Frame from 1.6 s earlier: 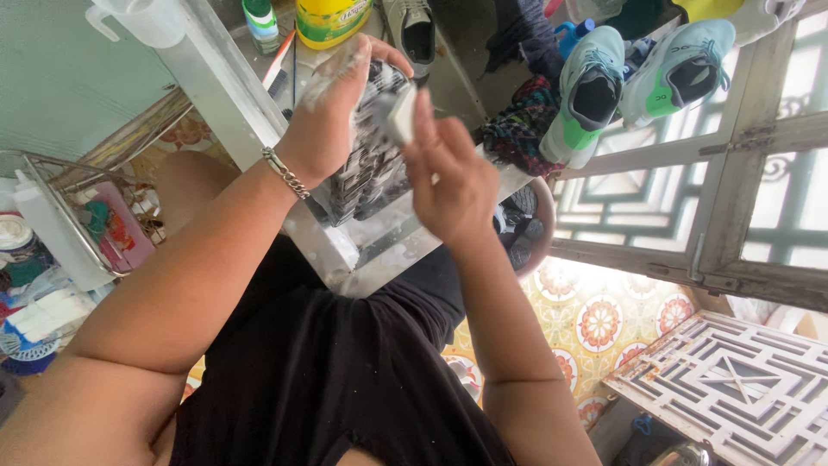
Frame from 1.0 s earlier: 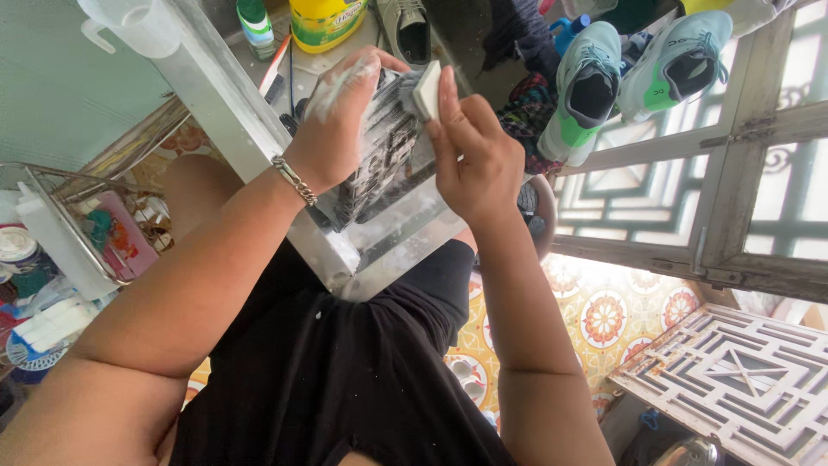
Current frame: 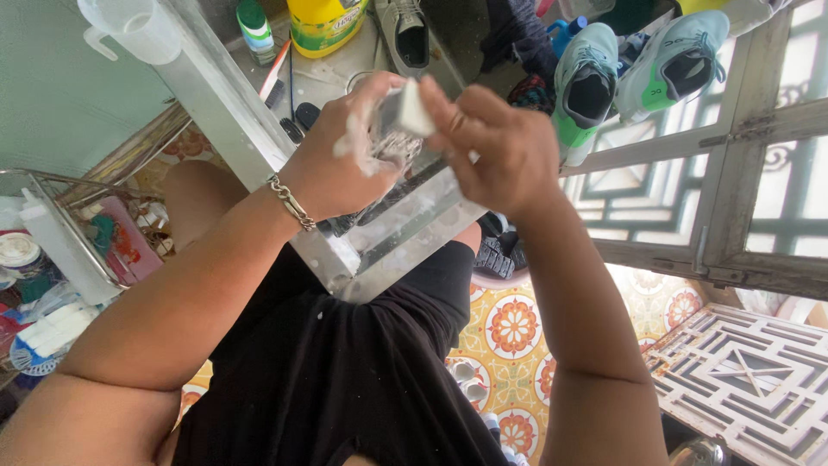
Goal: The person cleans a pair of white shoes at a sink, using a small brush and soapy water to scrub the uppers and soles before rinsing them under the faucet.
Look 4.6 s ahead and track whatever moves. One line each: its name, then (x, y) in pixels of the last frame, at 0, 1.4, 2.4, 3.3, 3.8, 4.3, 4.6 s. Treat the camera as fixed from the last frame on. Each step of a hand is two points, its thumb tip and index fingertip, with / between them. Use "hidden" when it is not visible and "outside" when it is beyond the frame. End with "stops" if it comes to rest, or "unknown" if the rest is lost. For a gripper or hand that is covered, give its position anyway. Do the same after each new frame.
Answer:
white sneaker with black sole: (383, 150) (376, 150) (372, 149) (370, 146) (363, 133) (354, 127) (351, 125)
small white scrub brush: (408, 110) (424, 103) (385, 149) (415, 130) (380, 157) (355, 160) (345, 169)
left hand: (399, 158)/(400, 90) (383, 163)/(400, 87) (383, 82)/(398, 80) (388, 107)/(393, 83) (388, 104)/(377, 51) (370, 109)/(356, 39) (353, 113)/(333, 44)
right hand: (426, 138)/(417, 76) (422, 139)/(431, 88) (404, 166)/(410, 124) (410, 160)/(414, 150) (392, 174)/(404, 131) (372, 188)/(380, 145) (369, 189)/(371, 148)

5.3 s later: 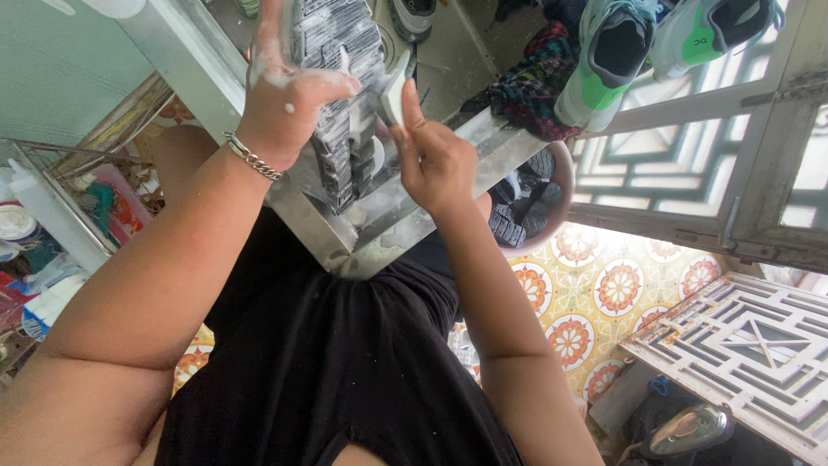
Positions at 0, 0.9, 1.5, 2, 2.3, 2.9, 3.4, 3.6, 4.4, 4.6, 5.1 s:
white sneaker with black sole: (339, 101) (338, 107) (345, 112) (344, 111) (345, 104) (315, 109) (316, 120) (309, 114) (298, 136) (305, 140) (320, 145)
small white scrub brush: (392, 93) (387, 97) (388, 121) (371, 143) (391, 133) (353, 153) (375, 146) (372, 164) (391, 187) (362, 153) (399, 193)
left hand: (355, 92)/(351, 78) (341, 74)/(304, 7) (351, 78)/(337, 20) (349, 81)/(331, 21) (345, 72)/(324, 23) (307, 73)/(261, 28) (305, 91)/(260, 51) (294, 83)/(248, 44) (263, 105)/(226, 63) (275, 112)/(236, 73) (288, 123)/(244, 94)
right hand: (388, 132)/(396, 83) (374, 140)/(381, 105) (386, 139)/(373, 111) (386, 151)/(366, 123) (399, 148)/(384, 115) (366, 189)/(372, 145) (378, 179)/(383, 140) (377, 184)/(383, 144) (394, 209)/(391, 169) (386, 201)/(383, 162) (412, 213)/(410, 176)

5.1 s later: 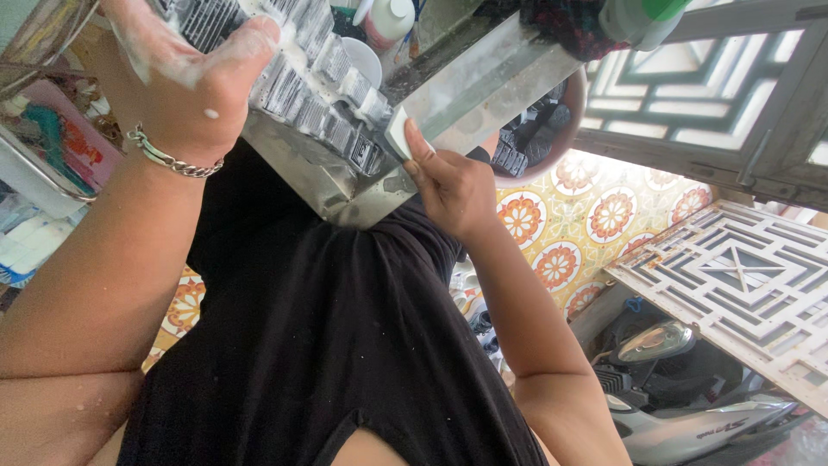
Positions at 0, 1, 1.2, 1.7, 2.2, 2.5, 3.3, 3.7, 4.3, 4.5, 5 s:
white sneaker with black sole: (300, 71) (326, 93) (343, 90) (362, 96) (374, 102) (375, 87) (386, 87) (385, 115) (374, 89) (365, 90) (362, 92)
small white scrub brush: (396, 135) (383, 169) (376, 164) (379, 171) (452, 160) (401, 195) (374, 197) (461, 131) (426, 114) (379, 82) (382, 75)
left hand: (256, 38)/outside (299, 69)/(255, 27) (322, 67)/(276, 29) (336, 65)/(319, 57) (362, 78)/(359, 71) (373, 87)/(375, 84) (372, 88)/(374, 84) (387, 97)/(385, 63) (352, 157)/(346, 49) (355, 157)/(345, 48) (353, 163)/(340, 53)
right hand: (411, 159)/(410, 114) (395, 194)/(389, 151) (399, 198)/(391, 158) (407, 197)/(397, 155) (410, 187)/(441, 134) (400, 189)/(395, 160) (395, 201)/(388, 169) (419, 146)/(429, 119) (407, 142)/(435, 96) (380, 137)/(390, 84) (384, 128)/(376, 77)

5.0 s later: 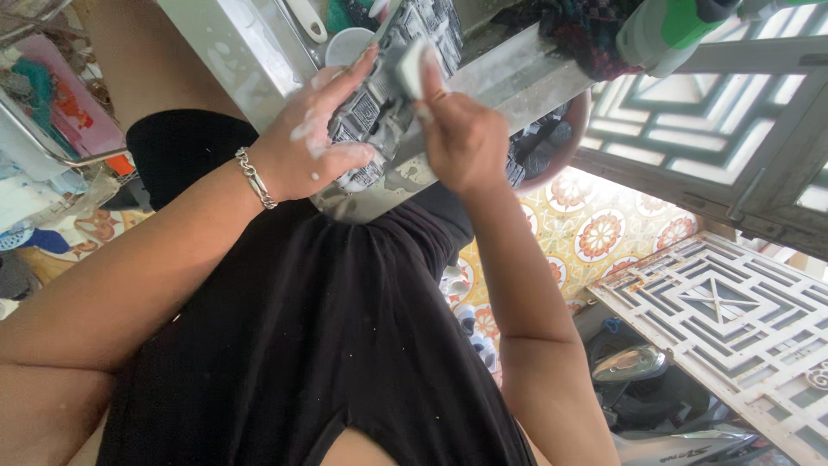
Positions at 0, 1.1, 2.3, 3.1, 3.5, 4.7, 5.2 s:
white sneaker with black sole: (388, 84) (395, 68) (391, 64) outside outside outside outside
small white scrub brush: (410, 70) (362, 128) (389, 108) (438, 10) hidden hidden hidden
left hand: (367, 156)/(371, 41) (373, 174)/(378, 34) (381, 165)/(375, 58) (264, 19)/outside outside outside outside
right hand: (403, 124)/(404, 71) (388, 152)/(390, 111) (380, 160)/(381, 112) (440, 60)/(455, 8) outside outside outside

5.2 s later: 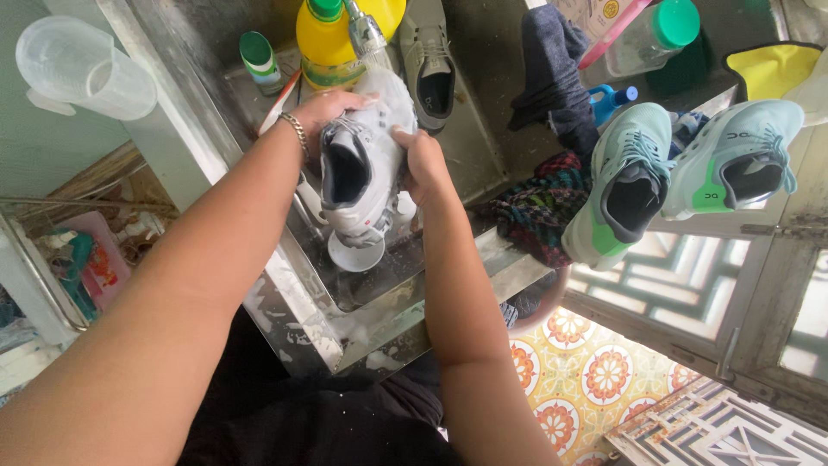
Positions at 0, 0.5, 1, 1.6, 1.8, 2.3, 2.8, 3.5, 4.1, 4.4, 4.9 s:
white sneaker with black sole: (366, 155) (384, 168) (363, 145) (377, 153) (377, 148) (378, 162) (407, 139) (401, 111) (398, 120) (412, 112) (423, 106)
left hand: (370, 100)/(383, 106) (390, 96)/(397, 77) (401, 90)/(382, 66) (390, 97)/(394, 73) (392, 107)/(399, 70) (391, 93)/(387, 83) (417, 85)/(416, 52) (385, 122)/(354, 140) (378, 81)/(386, 89) (404, 73)/(395, 103) (421, 98)/(421, 90)
right hand: (394, 127)/(387, 126) (394, 119)/(385, 135) (384, 117)/(389, 122) (399, 123)/(394, 126) (400, 124)/(401, 116) (396, 115)/(398, 121) (430, 104)/(446, 105) (427, 85)/(434, 82) (408, 96)/(450, 65) (432, 89)/(481, 70) (458, 85)/(466, 85)

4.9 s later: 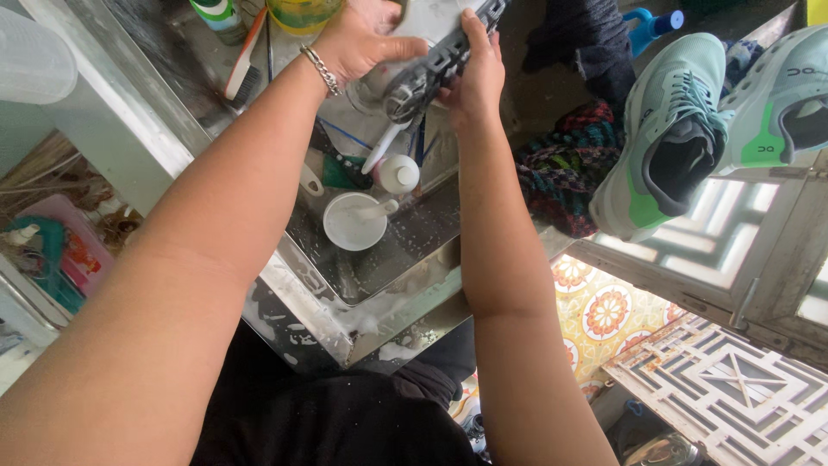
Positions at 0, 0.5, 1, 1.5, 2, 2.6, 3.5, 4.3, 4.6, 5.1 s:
white sneaker with black sole: (424, 49) (420, 47) (420, 51) (371, 93) (354, 123) (397, 56) (477, 35) (390, 73) (415, 52) (414, 46)
left hand: (424, 41)/(421, 28) (406, 7)/(401, 22) (387, 3)/(404, 35) (335, 51)/(349, 77) (315, 81)/(327, 114) (315, 67)/(325, 72) (362, 43)/(387, 43) (395, 68)/(375, 62) (402, 24)/(392, 57) (405, 18)/(402, 42)
right hand: (468, 18)/(473, 16) (453, 16)/(449, 14) (481, 13)/(442, 16) (403, 39)/(388, 54) (367, 65)/(360, 67) (436, 23)/(434, 24) (520, 26)/(524, 17) (417, 40)/(382, 54) (422, 42)/(426, 43) (428, 31)/(423, 34)

